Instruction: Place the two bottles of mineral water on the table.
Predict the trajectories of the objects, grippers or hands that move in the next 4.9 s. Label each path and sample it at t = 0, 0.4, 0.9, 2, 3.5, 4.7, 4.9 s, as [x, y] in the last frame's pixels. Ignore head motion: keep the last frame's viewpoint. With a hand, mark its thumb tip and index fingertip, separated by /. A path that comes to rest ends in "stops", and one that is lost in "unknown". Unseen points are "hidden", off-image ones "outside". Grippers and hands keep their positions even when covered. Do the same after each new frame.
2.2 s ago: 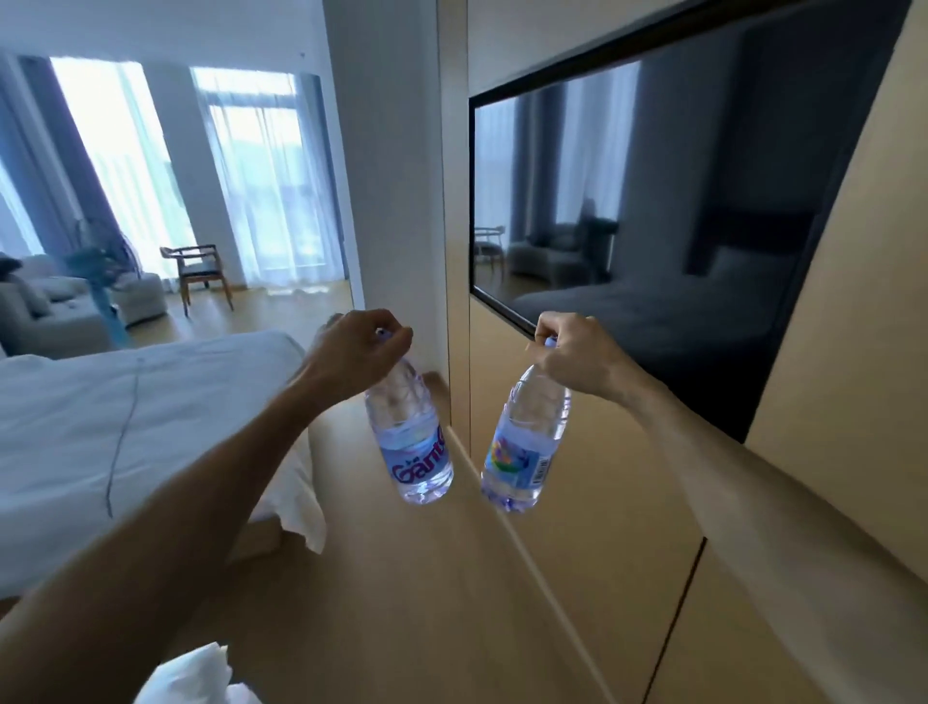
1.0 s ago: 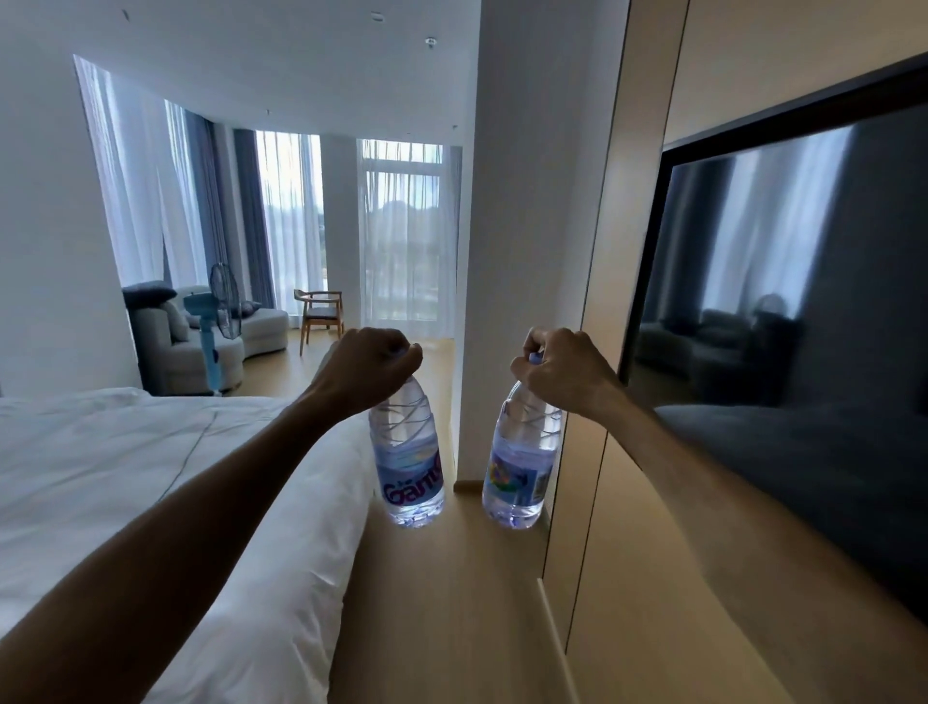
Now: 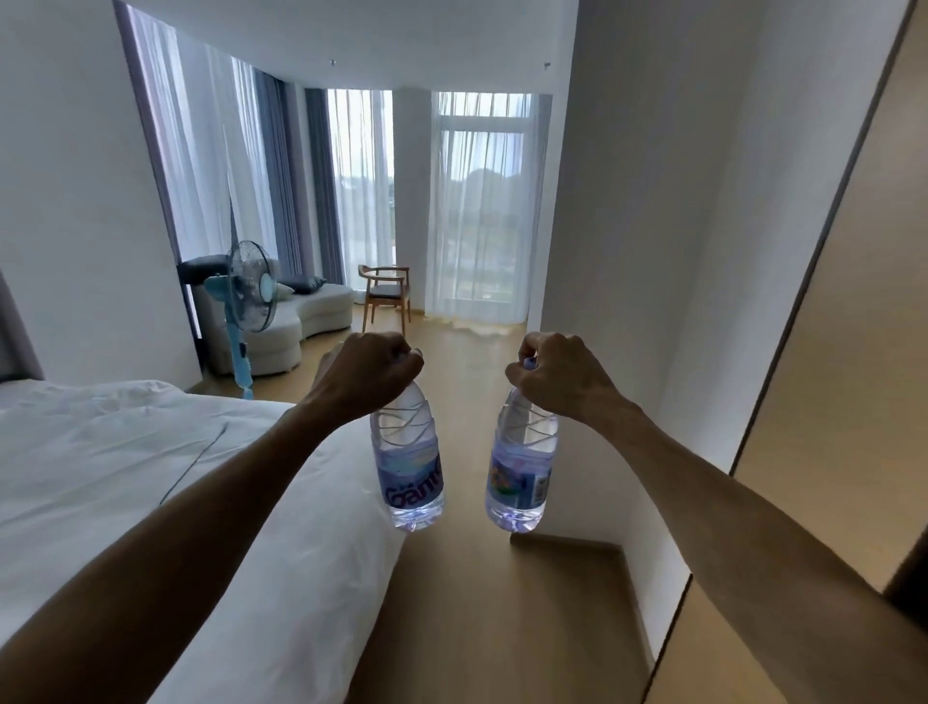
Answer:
clear water bottle with blue cap: [406, 450] [412, 357] [437, 310] [443, 260] [477, 239] [560, 251] [568, 254]
clear water bottle with blue cap: [522, 453] [491, 361] [494, 314] [475, 262] [498, 244] [567, 254] [572, 257]
left hand: [420, 352]/[411, 367] [428, 299]/[419, 308] [449, 268]/[442, 273] [451, 235]/[447, 238] [483, 224]/[480, 227] [571, 246]/[568, 248] [581, 253]/[578, 255]
right hand: [510, 368]/[520, 369] [484, 308]/[490, 309] [488, 276]/[493, 276] [472, 239]/[475, 240] [499, 231]/[501, 231] [578, 250]/[578, 250] [584, 255]/[584, 256]

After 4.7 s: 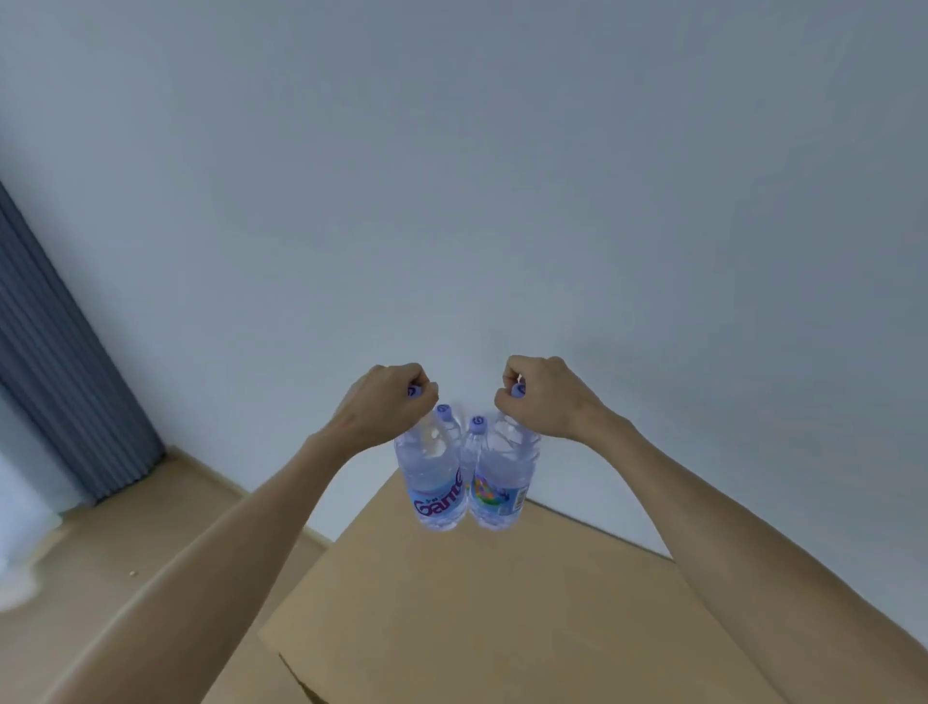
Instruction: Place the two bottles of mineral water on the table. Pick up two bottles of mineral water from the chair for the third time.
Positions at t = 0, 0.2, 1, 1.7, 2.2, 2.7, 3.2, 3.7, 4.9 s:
clear water bottle with blue cap: [431, 467] [459, 444] [509, 462] [513, 461] [510, 456] [503, 432] [503, 432] hidden hidden
clear water bottle with blue cap: [505, 464] [523, 457] [553, 477] [554, 482] [547, 479] [540, 459] [540, 459] hidden hidden
left hand: [428, 385]/[415, 405] [477, 386]/[464, 399] [532, 441]/[519, 433] [516, 458]/[519, 433] [513, 455]/[517, 428] [534, 402]/[537, 397] [797, 509]/[808, 503] unknown
right hand: [506, 395]/[516, 398] [535, 402]/[545, 406] [552, 458]/[568, 454] [552, 510]/[578, 494] [546, 502]/[570, 496] [570, 466]/[592, 453] outside unknown

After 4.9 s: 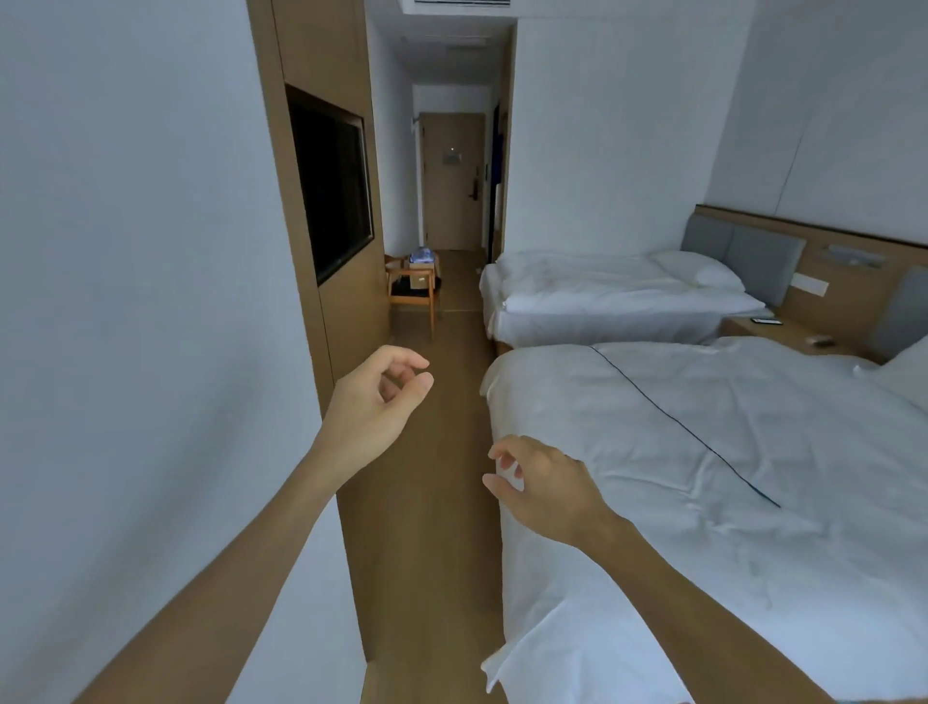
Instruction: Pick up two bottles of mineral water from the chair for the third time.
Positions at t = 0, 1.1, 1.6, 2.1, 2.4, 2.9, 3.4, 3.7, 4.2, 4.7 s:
left hand: [426, 374]/[426, 364] [432, 245]/[432, 242] [447, 227]/[447, 224] [440, 220]/[440, 216] [439, 211]/[438, 208] [445, 207]/[445, 204] [445, 207]/[445, 204] [441, 207]/[441, 205] [439, 209]/[439, 208] [430, 216]/[430, 214]
right hand: [485, 474]/[490, 456] [448, 295]/[451, 292] [458, 263]/[459, 259] [452, 249]/[454, 244] [451, 237]/[453, 234] [455, 230]/[458, 228] [455, 225]/[456, 223] [452, 221]/[453, 221] [448, 220]/[448, 220] [441, 223]/[439, 223]

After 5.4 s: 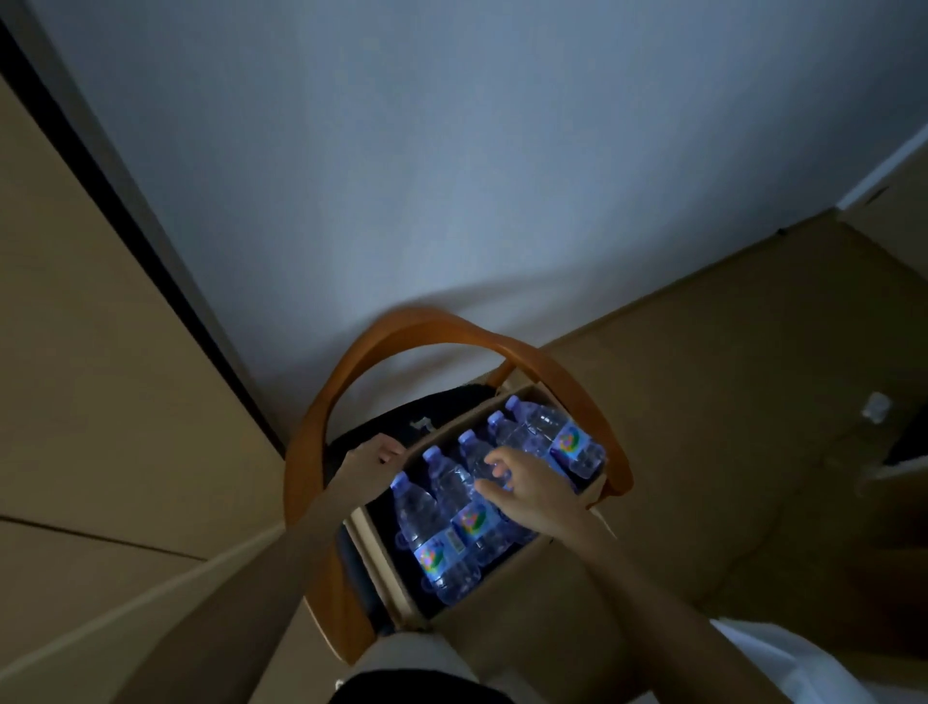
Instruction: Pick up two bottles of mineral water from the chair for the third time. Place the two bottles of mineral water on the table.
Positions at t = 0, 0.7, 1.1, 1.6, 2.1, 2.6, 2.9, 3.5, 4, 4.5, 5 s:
clear water bottle with blue cap: [431, 540] [424, 548] [423, 549] [428, 550] [425, 559] [281, 698] outside hidden hidden hidden hidden
clear water bottle with blue cap: [465, 507] [467, 512] [471, 518] [481, 520] [478, 515] [379, 533] outside hidden hidden hidden hidden
left hand: [398, 455]/[402, 454] [390, 484]/[377, 485] [381, 488]/[375, 489] [407, 479]/[382, 500] [386, 516]/[382, 529] outside unknown
right hand: [475, 479]/[484, 460] [435, 451]/[435, 444] [419, 463]/[422, 457] [429, 473]/[444, 465] [453, 468]/[465, 464] [344, 484]/[365, 483] outside unknown

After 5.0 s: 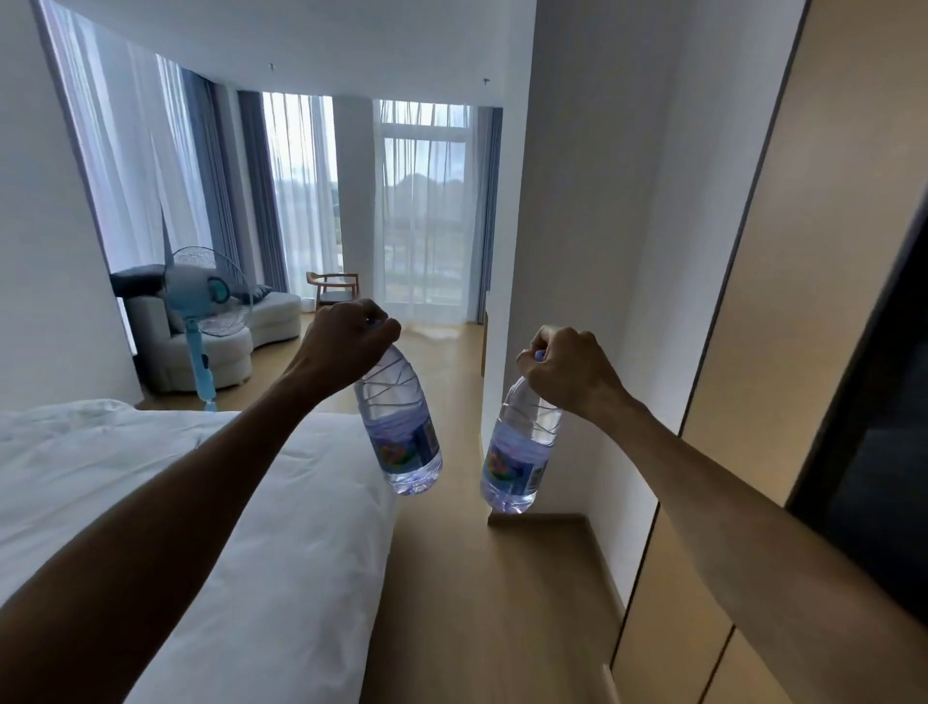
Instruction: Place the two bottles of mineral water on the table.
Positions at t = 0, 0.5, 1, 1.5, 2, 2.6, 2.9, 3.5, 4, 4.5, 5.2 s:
clear water bottle with blue cap: [397, 417] [414, 334] [402, 309] [400, 284] [411, 268] [412, 263] [415, 256] [426, 252] [444, 249] [474, 245] [517, 258]
clear water bottle with blue cap: [521, 440] [486, 347] [452, 316] [440, 291] [441, 274] [436, 268] [435, 261] [444, 255] [459, 253] [483, 251] [523, 263]
left hand: [394, 321]/[388, 330] [412, 272]/[407, 278] [398, 264]/[396, 270] [399, 249]/[398, 253] [410, 240]/[409, 244] [412, 240]/[411, 242] [415, 236]/[414, 237] [426, 236]/[426, 237] [445, 236]/[444, 238] [480, 237]/[478, 238] [526, 256]/[524, 256]
right hand: [524, 353]/[531, 360] [483, 300]/[487, 301] [450, 281]/[453, 282] [440, 266]/[443, 267] [439, 252]/[441, 254] [434, 252]/[436, 253] [436, 246]/[438, 247] [446, 244]/[448, 244] [463, 244]/[464, 245] [493, 246]/[493, 247] [535, 262]/[535, 263]

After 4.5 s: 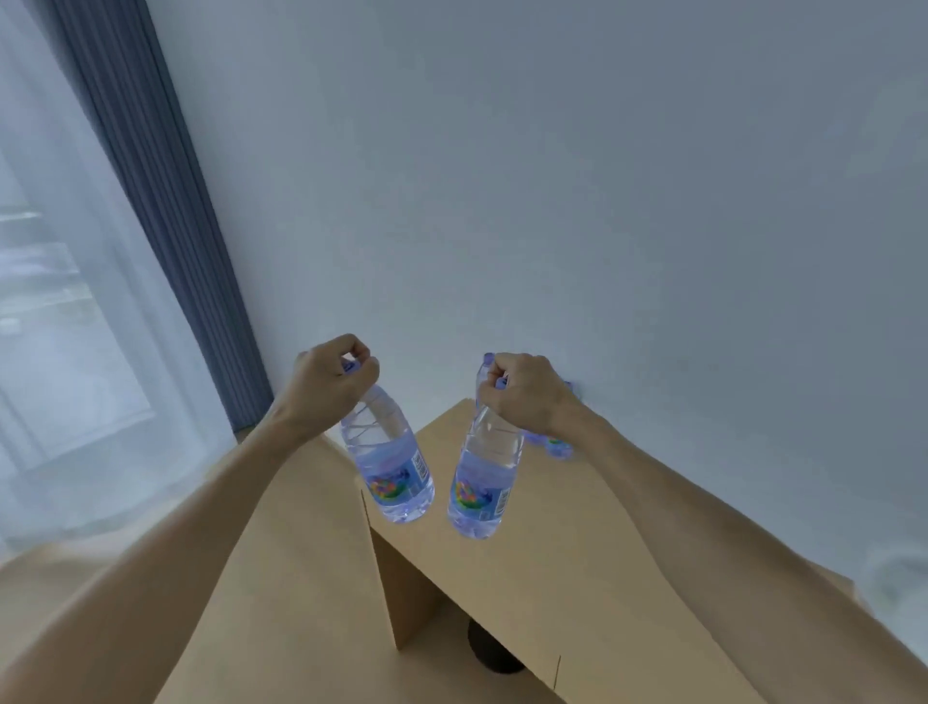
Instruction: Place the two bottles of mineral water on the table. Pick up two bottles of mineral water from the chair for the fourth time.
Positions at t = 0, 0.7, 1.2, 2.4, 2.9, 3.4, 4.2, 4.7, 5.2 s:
clear water bottle with blue cap: [386, 449] [549, 375] [588, 399] [590, 411] [590, 411] [585, 401] hidden hidden hidden
clear water bottle with blue cap: [486, 466] [606, 395] [636, 416] [618, 421] [619, 423] [615, 422] hidden hidden hidden
left hand: [370, 360]/[368, 374] [549, 343]/[545, 347] [602, 378]/[593, 379] [600, 405]/[604, 396] [601, 407]/[606, 394] [599, 358]/[599, 358] [870, 387]/[871, 392] unknown
right hand: [489, 388]/[499, 396] [617, 363]/[623, 369] [645, 400]/[655, 403] [621, 420]/[630, 412] [622, 421]/[632, 412] [635, 395]/[650, 398] [922, 521]/outside unknown

